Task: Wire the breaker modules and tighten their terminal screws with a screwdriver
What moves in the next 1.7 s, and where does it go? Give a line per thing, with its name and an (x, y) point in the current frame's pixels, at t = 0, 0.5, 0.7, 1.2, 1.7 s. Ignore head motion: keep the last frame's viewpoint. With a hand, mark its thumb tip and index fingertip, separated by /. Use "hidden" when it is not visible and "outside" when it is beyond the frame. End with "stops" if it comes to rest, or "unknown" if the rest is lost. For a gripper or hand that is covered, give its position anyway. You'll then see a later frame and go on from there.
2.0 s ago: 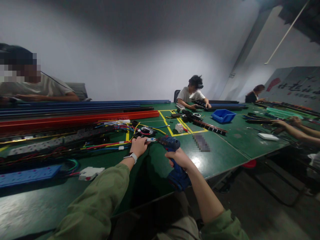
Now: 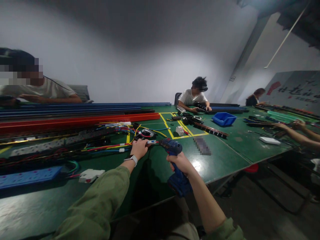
blue cordless drill: (177, 162) (183, 158) (183, 153) stops
right hand: (168, 159)/(169, 159) (178, 156)/(176, 156) (179, 150)/(177, 149) (186, 158)/(183, 149) (190, 166)/(189, 158)

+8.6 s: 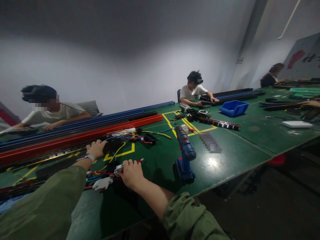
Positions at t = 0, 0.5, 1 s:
white breaker module with colored wires: (121, 169) (114, 167) hidden
long black power strip assembly: hidden (68, 145) (83, 150)
right hand: (119, 173)/(125, 165) (115, 168)/(119, 162) (102, 174)/(103, 167)

